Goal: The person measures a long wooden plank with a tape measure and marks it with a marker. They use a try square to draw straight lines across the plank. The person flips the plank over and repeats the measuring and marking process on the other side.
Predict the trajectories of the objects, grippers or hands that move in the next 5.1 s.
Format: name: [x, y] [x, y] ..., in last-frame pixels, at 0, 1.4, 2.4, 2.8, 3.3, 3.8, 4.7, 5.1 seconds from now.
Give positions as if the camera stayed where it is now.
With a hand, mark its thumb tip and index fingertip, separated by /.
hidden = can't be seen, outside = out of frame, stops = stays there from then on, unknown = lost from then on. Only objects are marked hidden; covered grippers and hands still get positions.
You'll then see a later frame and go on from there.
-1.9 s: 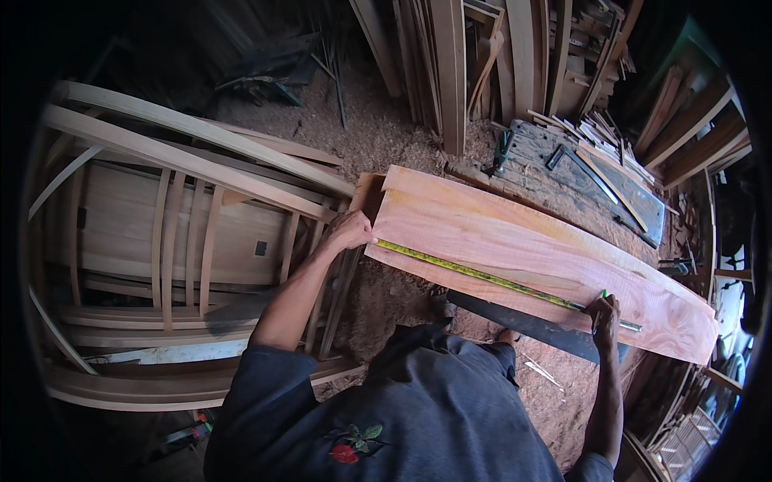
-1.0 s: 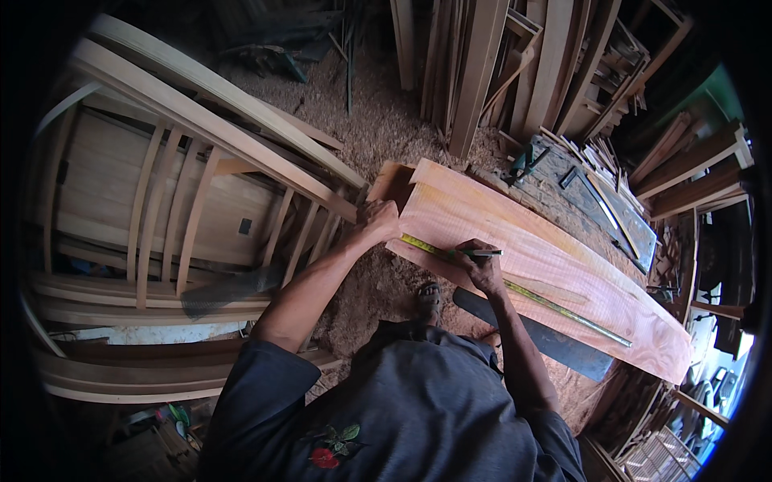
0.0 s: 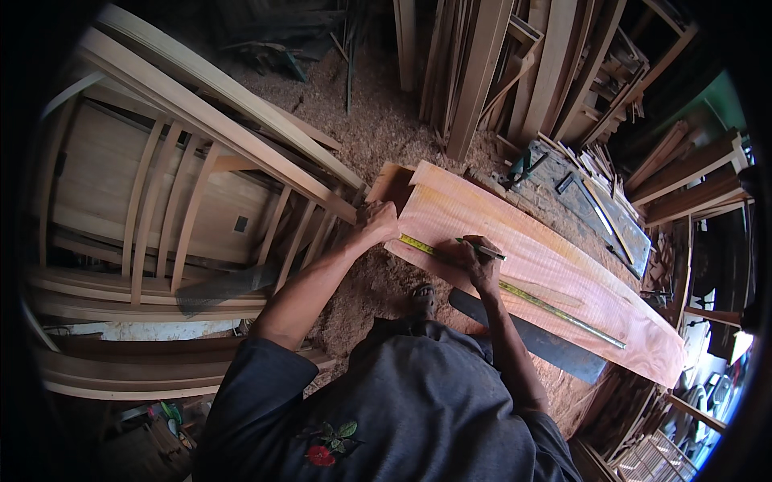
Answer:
teal tape measure with yellow blade: [420, 246] [559, 209] [575, 213] stops
marker with green cap: [482, 249] [571, 214] [586, 198] [657, 288] [526, 209] [517, 221] [507, 197] [443, 239]
metal try square: [581, 188] [581, 188] [598, 218] [607, 234] [464, 219] [462, 236] [458, 235] [464, 220]
left hand: [394, 234]/[383, 226] [530, 248]/[513, 218] [536, 243]/[520, 217] [512, 287]/[506, 277] [503, 297]/[489, 277] [501, 291]/[475, 262] [498, 285]/[465, 256] [501, 284]/[469, 261]
right hand: [466, 244]/[464, 240] [574, 217]/[567, 210] [580, 213]/[585, 218] [639, 283]/[636, 276] [511, 205]/[502, 196] [508, 219]/[499, 205] [496, 208]/[493, 196] [437, 261]/[441, 254]

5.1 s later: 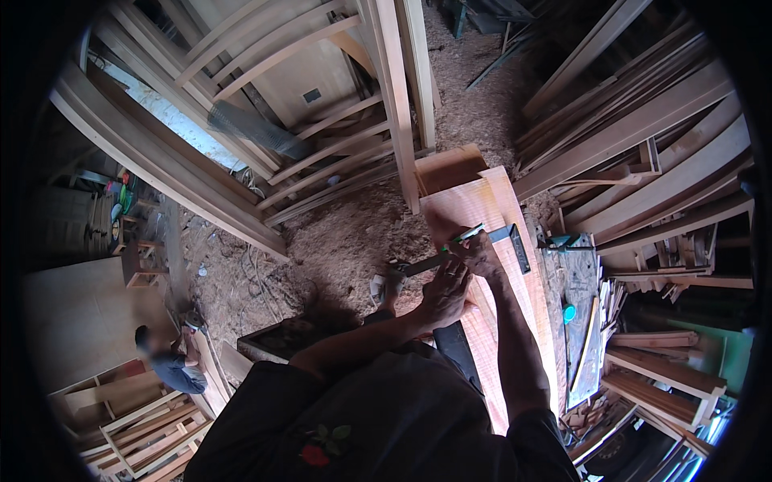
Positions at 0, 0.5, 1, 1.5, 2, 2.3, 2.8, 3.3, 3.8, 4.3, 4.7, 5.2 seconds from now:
marker with green cap: [466, 235] [495, 227] [522, 225] [578, 328] [522, 426] [479, 446] [481, 450] [487, 464] [533, 436] [520, 441] [506, 443] [459, 461]
metal try square: [495, 235] [470, 247] [479, 243] [566, 270] [532, 402] [523, 414] [527, 422] [525, 421] [525, 422] [525, 421] [523, 419] [520, 417]
left hand: [477, 308]/[470, 268] [476, 307]/[474, 260] [476, 308]/[474, 260] [527, 345]/[545, 298] [515, 386]/[511, 388] [519, 391]/[522, 380] [543, 393]/[547, 383] [543, 400]/[550, 390] [541, 401]/[548, 392] [541, 400]/[548, 391] stops
right hand: [447, 247]/[453, 245] [480, 233]/[485, 231] [513, 219]/[515, 214] [573, 313]/[579, 313] [515, 413]/[531, 419] [478, 436]/[489, 441] [481, 442]/[490, 447] [495, 459]/[497, 457] [537, 431]/[537, 428] [524, 435]/[524, 433] [508, 441]/[507, 439] [465, 455]/[463, 453]

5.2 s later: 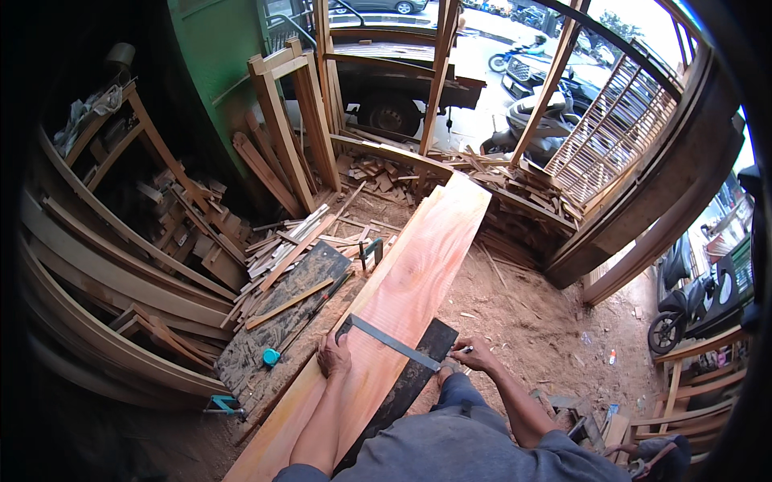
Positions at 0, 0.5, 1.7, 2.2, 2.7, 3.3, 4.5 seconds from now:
marker with green cap: [463, 349] [513, 357] [546, 330] [551, 315] [555, 296] [523, 204] [482, 188]
metal try square: [380, 335] [368, 338] [458, 204] [458, 204] [454, 207] [456, 203] [459, 198]
left hand: [344, 336]/[334, 332] [335, 335]/[325, 336] [434, 198]/[427, 199] [433, 198]/[425, 200] [429, 201]/[421, 202] [433, 199]/[425, 200] [438, 198]/[428, 198]
right hand: [452, 354]/[454, 351] [509, 351]/[510, 355] [546, 323]/[552, 329] [548, 310]/[548, 313] [550, 292]/[550, 295] [518, 202]/[515, 204] [478, 190]/[476, 191]

